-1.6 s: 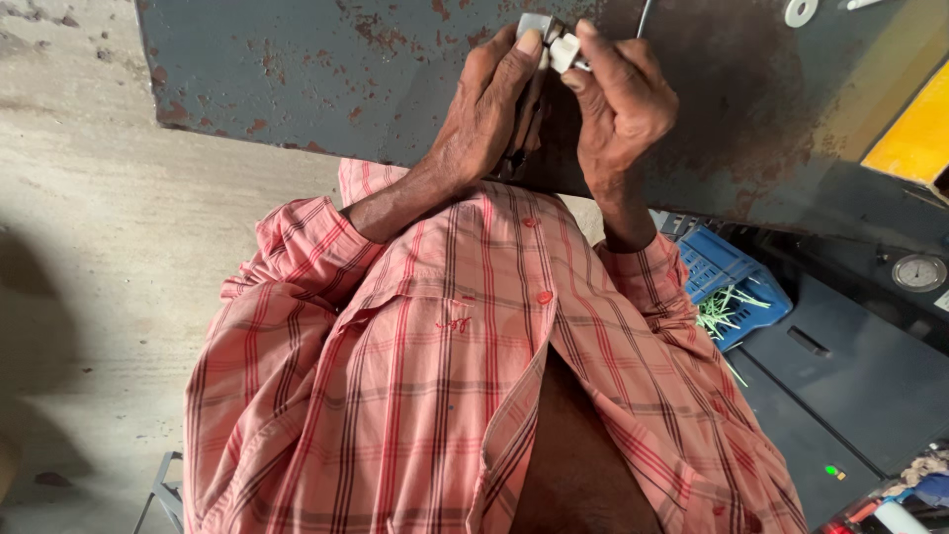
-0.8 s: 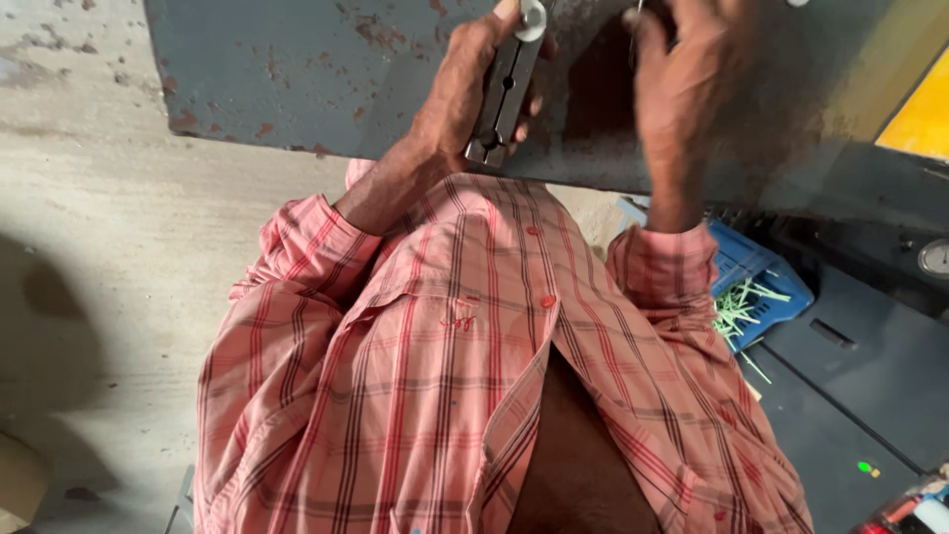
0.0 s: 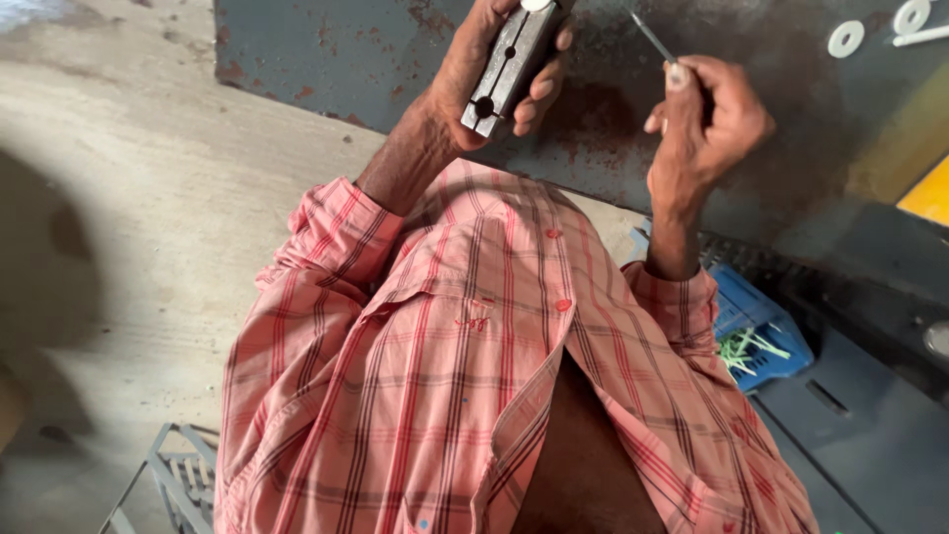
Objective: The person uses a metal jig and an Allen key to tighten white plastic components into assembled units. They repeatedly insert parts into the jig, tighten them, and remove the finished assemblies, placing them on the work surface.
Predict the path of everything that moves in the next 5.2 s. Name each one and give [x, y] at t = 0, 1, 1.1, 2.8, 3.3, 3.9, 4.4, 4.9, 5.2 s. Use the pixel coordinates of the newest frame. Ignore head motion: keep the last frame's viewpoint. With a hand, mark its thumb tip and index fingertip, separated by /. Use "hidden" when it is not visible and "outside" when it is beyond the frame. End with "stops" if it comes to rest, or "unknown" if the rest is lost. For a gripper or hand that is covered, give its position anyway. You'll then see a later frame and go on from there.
metal jig block with holes: [512, 62] [530, 57] [540, 59] outside outside outside outside outside outside
bent metal Allen key: [654, 40] [600, 66] [608, 74] outside outside [593, 34] [589, 41] [602, 50] outside
white plastic cap with metal insert: [535, 4] [556, 29] [552, 40] outside outside outside outside hidden hidden
left hand: outside/[555, 54] [544, 19]/[556, 12] [539, 27]/outside outside outside outside outside outside outside
right hand: [679, 67]/[673, 60] [641, 75]/[616, 100] [633, 73]/[615, 97] [651, 30]/[640, 41] outside [639, 77]/[650, 45] [597, 101]/[606, 87] [586, 119]/[595, 118] [652, 94]/[660, 102]

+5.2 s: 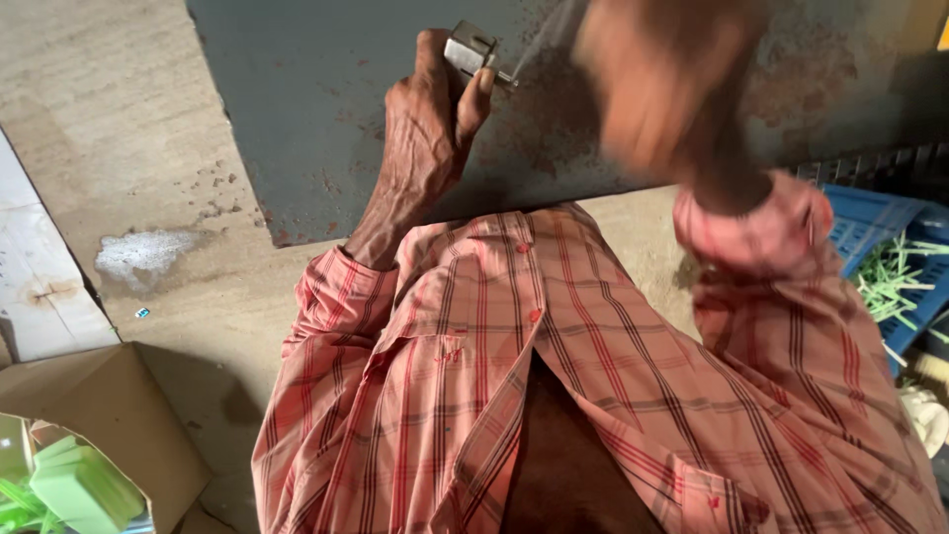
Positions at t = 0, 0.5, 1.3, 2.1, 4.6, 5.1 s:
metal jig block with holes: [466, 61] [477, 70] [465, 67] [483, 84] outside [474, 2]
bent metal Allen key: [537, 42] [545, 35] [518, 128] [555, 50] outside outside
white plastic cap with metal insert: hidden hidden [480, 68] [498, 85] [522, 10] outside
left hand: [487, 72]/[461, 56] [496, 82]/[470, 70] [479, 76]/[456, 68] [490, 91]/[463, 72] [507, 22]/outside [508, 32]/[471, 10]
right hand: [571, 131]/[582, 133] [574, 108]/[592, 120] [523, 166]/[534, 172] [599, 68]/[606, 65] outside outside

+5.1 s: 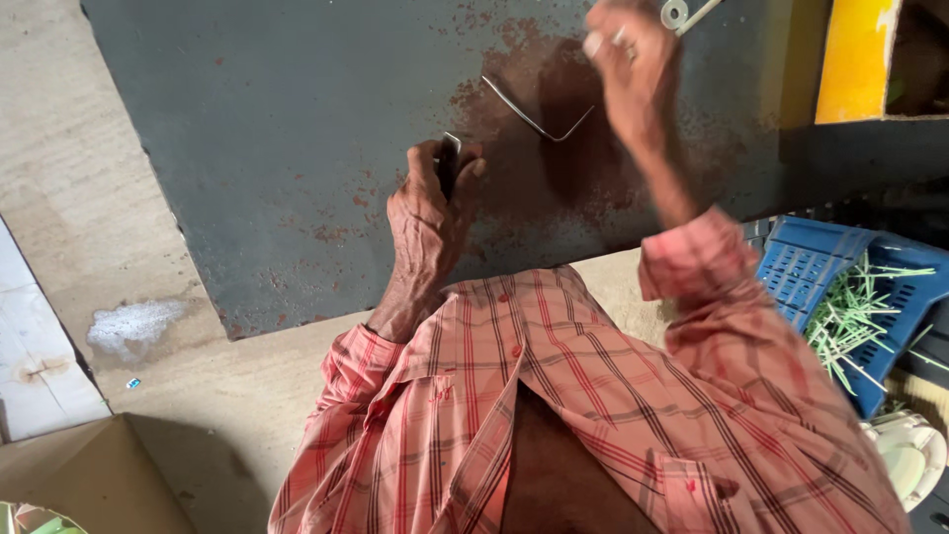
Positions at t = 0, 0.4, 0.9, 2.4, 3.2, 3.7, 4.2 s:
metal jig block with holes: [448, 163] [513, 189] [495, 229] stops
white branched plastic sprue: hidden hidden outside [397, 129] [358, 118] [381, 93] [311, 98]
white plastic cap: hidden hidden hidden hidden [449, 152] [492, 122] hidden
white plastic cap: hidden hidden hidden [481, 163] [418, 94] [436, 75] [373, 125]
white plastic cap: hidden hidden hidden [429, 191] [389, 147] [429, 143] hidden
left hand: [479, 167]/[446, 153] [516, 205]/[481, 175] [516, 61]/[510, 64] [415, 135]/[442, 130] [366, 117]/[377, 107] [397, 113]/[405, 109] [323, 119]/[329, 102]

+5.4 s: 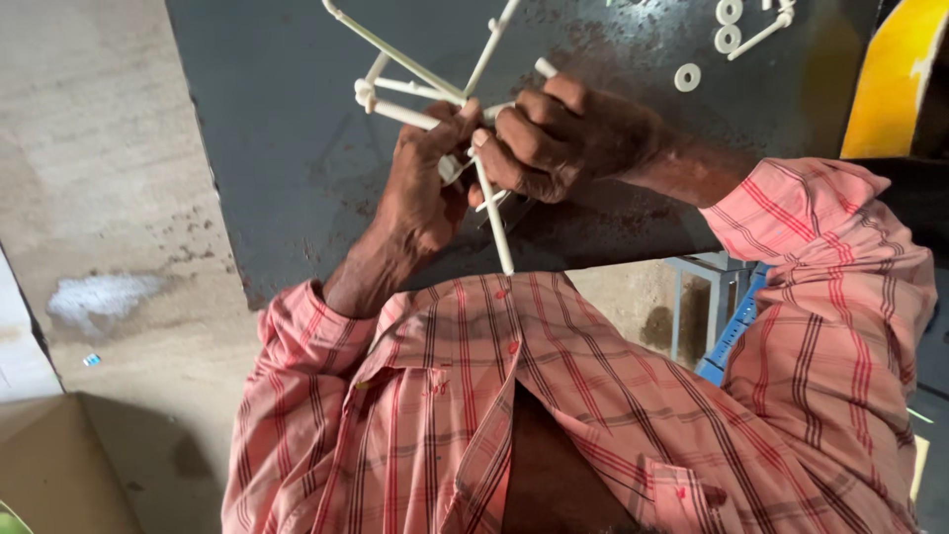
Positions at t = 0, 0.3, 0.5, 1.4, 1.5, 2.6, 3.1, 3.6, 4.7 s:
white branched plastic sprue: [464, 101] [464, 105] [461, 123] [350, 63] [378, 58] [408, 85] [444, 70] [212, 59] [466, 50]
white plastic cap: [497, 116] [508, 181] [506, 163] [660, 1] hidden hidden hidden hidden hidden
white plastic cap: [448, 169] [451, 183] [448, 166] [433, 91] [461, 83] [461, 121] [498, 152] [525, 174] hidden
left hand: [467, 110]/[477, 126] [477, 127]/[475, 130] [477, 131]/[466, 122] [390, 71]/[394, 63] [421, 77]/[409, 64] [414, 120]/[380, 92] [447, 91]/[423, 49] [282, 98]/[275, 52] [473, 67]/[464, 56]
right hand: [486, 169]/[493, 134] [506, 186]/[518, 164] [496, 174]/[485, 188] [599, 87]/[636, 47] [497, 142]/[528, 96] [510, 135]/[484, 166] [471, 123]/[471, 92] [500, 179]/[491, 181] [538, 79]/[528, 76]

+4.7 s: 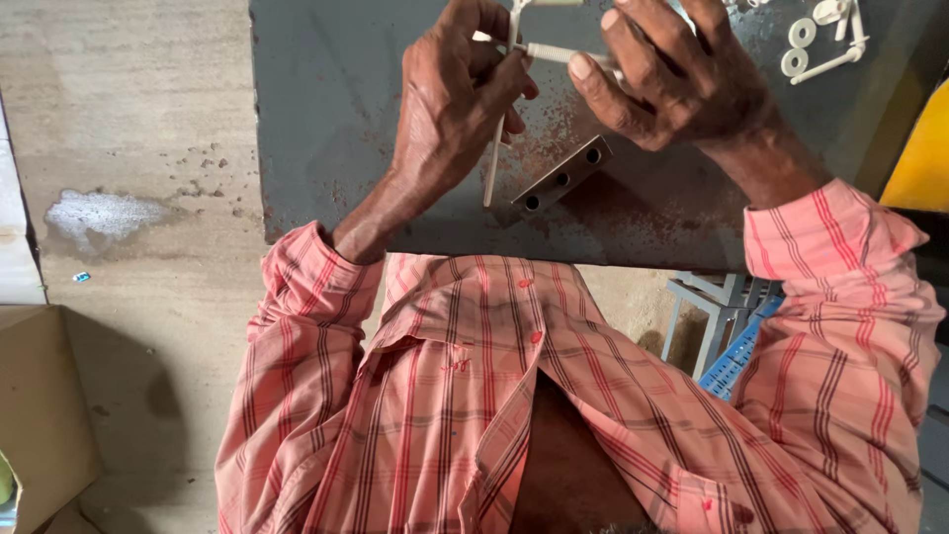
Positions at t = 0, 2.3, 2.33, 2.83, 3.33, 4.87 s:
metal jig block with holes: [562, 178] [562, 178] [562, 178] [562, 178] [562, 178] [539, 183]
white branched plastic sprue: [516, 30] [515, 103] [529, 105] [684, 173] hidden hidden
left hand: [522, 50]/[512, 36] [494, 129]/[510, 115] [507, 131]/[523, 117] [666, 159]/[689, 136] [581, 132]/[586, 111] [546, 204]/[532, 174]
right hand: [587, 71]/[579, 68] [593, 160]/[661, 90] [608, 177]/[656, 98] [677, 234]/[685, 217] [837, 321]/[839, 314] [723, 24]/[734, 24]

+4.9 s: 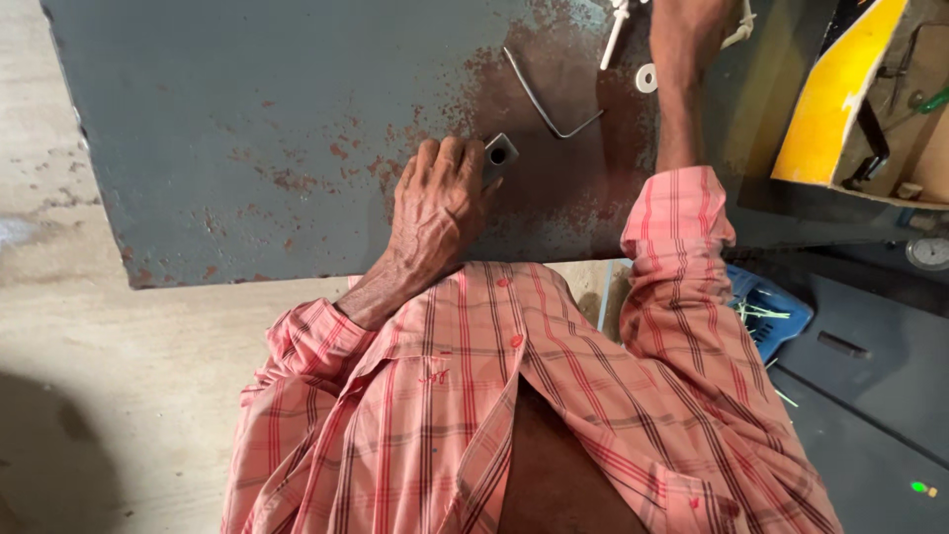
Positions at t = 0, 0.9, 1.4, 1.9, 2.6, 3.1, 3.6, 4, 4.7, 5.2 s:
metal jig block with holes: [492, 159] [427, 204] [432, 193] [440, 186] [383, 209] [403, 212] [427, 209] [499, 193] [517, 59] [586, 122]
bent metal Allen key: [540, 108] [540, 108] [540, 108] [540, 108] [528, 124] [476, 170] [492, 170] [532, 187] [502, 117] [538, 36]
white plastic cap with metal insert: hidden [481, 157] [495, 157] [457, 150] [411, 147] [430, 168] [448, 175] [514, 210] [480, 64] [522, 123]
left hand: [496, 184]/[477, 150] [436, 173]/[475, 174] [452, 182]/[474, 169] [433, 157]/[448, 133] [393, 155]/[453, 184] [411, 162]/[461, 195] [428, 185]/[460, 177] [503, 218]/[466, 169] [468, 84]/[410, 21] [506, 130]/[468, 76]
right hand: outside [475, 171]/[490, 141] [488, 170]/[506, 145] [548, 109]/[564, 80] [542, 125]/[553, 108] [508, 178]/[510, 154] [525, 162]/[523, 159] [543, 166]/[543, 171] [515, 175]/[516, 150] outside

